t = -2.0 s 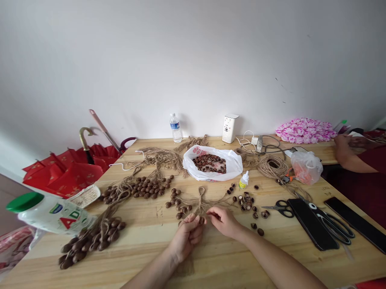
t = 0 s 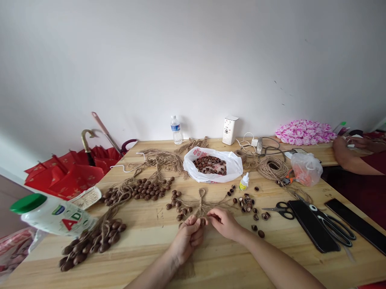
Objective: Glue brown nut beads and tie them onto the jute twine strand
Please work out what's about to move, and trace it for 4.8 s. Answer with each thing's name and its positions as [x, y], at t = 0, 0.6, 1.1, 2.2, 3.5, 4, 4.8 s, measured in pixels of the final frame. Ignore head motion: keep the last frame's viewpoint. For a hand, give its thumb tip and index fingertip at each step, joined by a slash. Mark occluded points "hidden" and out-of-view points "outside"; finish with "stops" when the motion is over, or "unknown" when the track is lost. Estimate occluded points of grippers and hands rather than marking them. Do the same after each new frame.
brown nut bead: hidden hidden hidden hidden hidden [214, 236] [205, 226]
left hand: [202, 220]/[194, 226] [204, 222]/[194, 225] [192, 225]/[195, 224] [199, 236]/[203, 230] [216, 243]/[222, 242] [210, 233]/[217, 235] [203, 224]/[206, 218]
right hand: [212, 217]/[207, 218] [212, 217]/[207, 218] [212, 217]/[208, 217] [214, 215]/[209, 217] [254, 207]/[251, 206] [208, 239]/[208, 239] [242, 185]/[240, 175]

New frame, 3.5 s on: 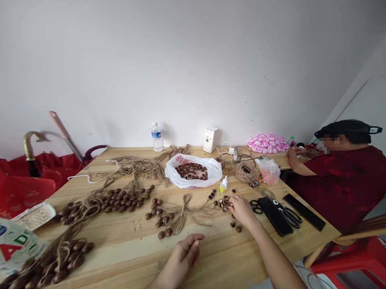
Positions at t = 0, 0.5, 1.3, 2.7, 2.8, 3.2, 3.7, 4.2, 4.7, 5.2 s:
small glue bottle with yellow label: [224, 185] [224, 185] [223, 182] [197, 202] stops
brown nut bead: hidden [198, 233] [189, 226] stops
left hand: [200, 240]/[205, 239] [194, 230]/[200, 232] [187, 224]/[190, 219] stops
right hand: [232, 206]/[229, 205] [192, 238]/[192, 238] [221, 186]/[219, 178] [189, 210]/[192, 200] [192, 205]/[194, 195] [193, 198]/[197, 187] [193, 198]/[198, 188] [192, 200]/[197, 190] [192, 203]/[196, 191] [192, 206]/[197, 194]

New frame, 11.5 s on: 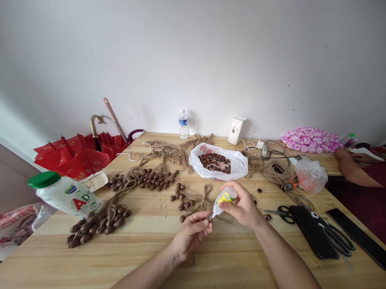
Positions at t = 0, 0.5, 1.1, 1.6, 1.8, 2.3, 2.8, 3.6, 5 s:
right hand: [218, 203]/[222, 190] [218, 208]/[221, 193] [218, 208]/[221, 193] [218, 211]/[221, 195] [219, 208]/[222, 193] [219, 210]/[222, 194] [219, 208]/[222, 192] [219, 211]/[221, 195] [219, 214]/[221, 197]

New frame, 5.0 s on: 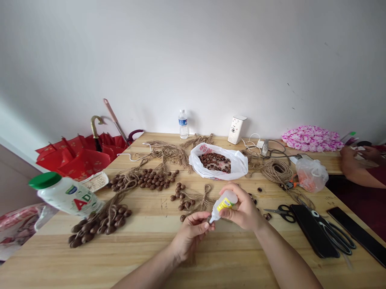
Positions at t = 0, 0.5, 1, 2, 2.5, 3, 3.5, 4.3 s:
small glue bottle with yellow label: [224, 205] [225, 205] [226, 205] [227, 205] [229, 203] [227, 202] [249, 184] [254, 182]
brown nut bead: [210, 221] [210, 221] [210, 221] [211, 221] [211, 222] [211, 222] [211, 221] [221, 244]
left hand: [209, 225]/[210, 215] [209, 225]/[210, 216] [209, 224]/[210, 217] [208, 224]/[210, 218] [208, 225]/[211, 219] [209, 226]/[211, 219] [208, 224]/[210, 218] [222, 244]/[221, 240]
right hand: [218, 213]/[221, 196] [219, 213]/[221, 197] [221, 214]/[222, 197] [222, 214]/[224, 196] [224, 211]/[225, 194] [222, 212]/[224, 194] [252, 184]/[251, 175] [248, 182]/[254, 179]

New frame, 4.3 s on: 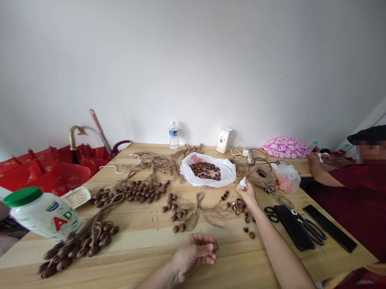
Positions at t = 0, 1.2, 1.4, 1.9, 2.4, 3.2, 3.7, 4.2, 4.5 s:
brown nut bead: [215, 246] hidden hidden hidden hidden [175, 213] [176, 211] [180, 214] [181, 216]
left hand: [216, 246]/[215, 243] [213, 244]/[198, 228] [211, 240]/[198, 226] [206, 236]/[196, 225] [215, 245]/[208, 237] [178, 216]/[173, 211] [176, 210]/[171, 205] [177, 216]/[178, 211] [179, 216]/[180, 212]
right hand: [237, 187]/[241, 184] [200, 220]/[197, 223] [197, 220]/[194, 225] [204, 208]/[200, 210] [207, 220]/[205, 222] [188, 220]/[187, 222] [187, 231]/[185, 226] [189, 215]/[186, 217] [189, 211]/[187, 211]

